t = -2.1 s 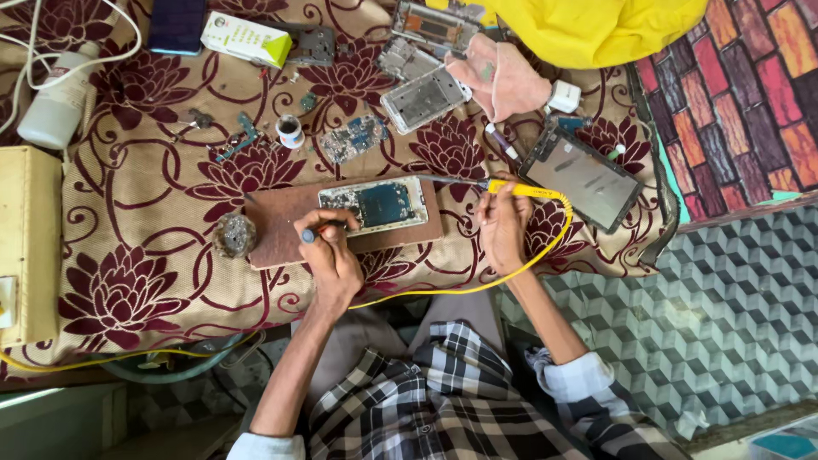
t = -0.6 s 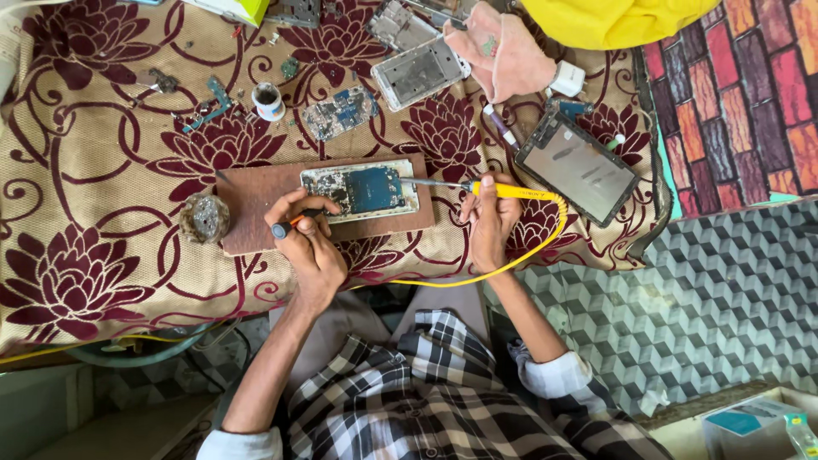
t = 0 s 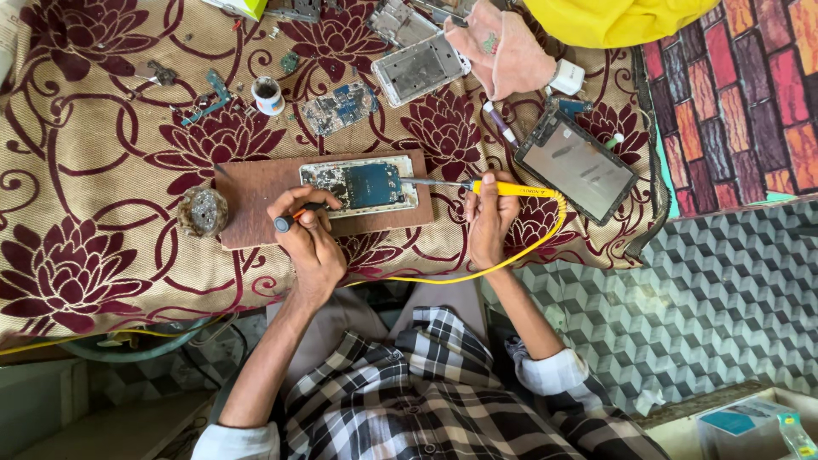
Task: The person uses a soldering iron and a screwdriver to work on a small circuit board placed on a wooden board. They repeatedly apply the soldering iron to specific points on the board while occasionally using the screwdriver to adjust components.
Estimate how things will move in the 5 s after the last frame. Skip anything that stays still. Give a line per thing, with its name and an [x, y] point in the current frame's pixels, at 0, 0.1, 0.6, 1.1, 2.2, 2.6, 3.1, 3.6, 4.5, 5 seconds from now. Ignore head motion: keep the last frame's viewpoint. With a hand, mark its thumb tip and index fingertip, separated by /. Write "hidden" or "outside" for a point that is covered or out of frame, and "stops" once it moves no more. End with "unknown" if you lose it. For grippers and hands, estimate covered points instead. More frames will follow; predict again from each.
yellow soldering iron: [483, 187] [483, 187] [480, 187] [484, 185] [471, 179] [464, 142] [435, 172] [489, 192] [473, 156] [465, 135]
small orange and black screwdriver with grey cap: [295, 216] [294, 215] [297, 215] [295, 214] [305, 216] [303, 219] [301, 215] [303, 215] [320, 216] [319, 218]
left hand: [307, 206]/[306, 190] [306, 206]/[307, 189] [307, 204]/[308, 188] [307, 204]/[306, 189] [311, 207]/[315, 184] [314, 207]/[319, 199] [314, 203]/[315, 186] [311, 205]/[309, 183] [324, 217]/[326, 175] [323, 213]/[329, 176]
right hand: [489, 178]/[478, 185] [491, 178]/[480, 186] [487, 177]/[478, 184] [491, 177]/[483, 186] [469, 165]/[468, 180] [446, 133]/[455, 154] [416, 174]/[423, 190] [492, 180]/[491, 192] [466, 143]/[471, 159] [441, 127]/[458, 149]

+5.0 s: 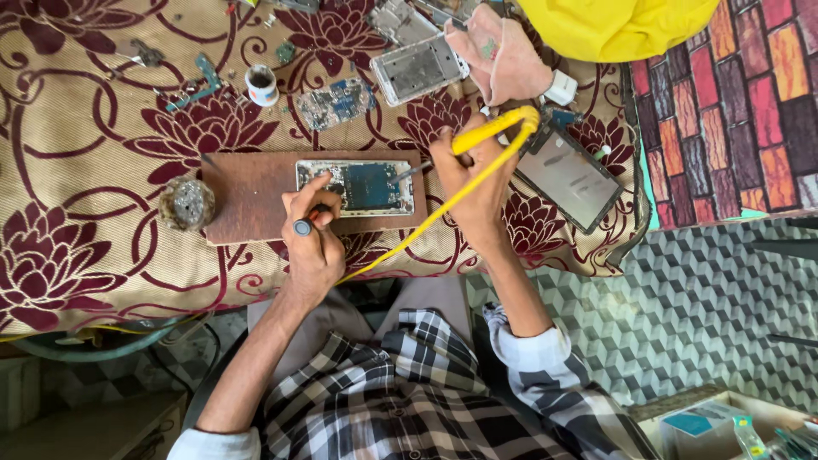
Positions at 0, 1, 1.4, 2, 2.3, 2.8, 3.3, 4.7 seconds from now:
yellow soldering iron: [465, 142] [474, 153] [470, 167] [491, 186] [482, 209] [476, 209] stops
right hand: [442, 132]/[457, 156] [460, 143]/[460, 159] [468, 155]/[469, 170] [499, 181]/[487, 183] [487, 201]/[480, 199] [481, 199]/[473, 198] [487, 199]/[477, 198] [478, 200]/[470, 198]

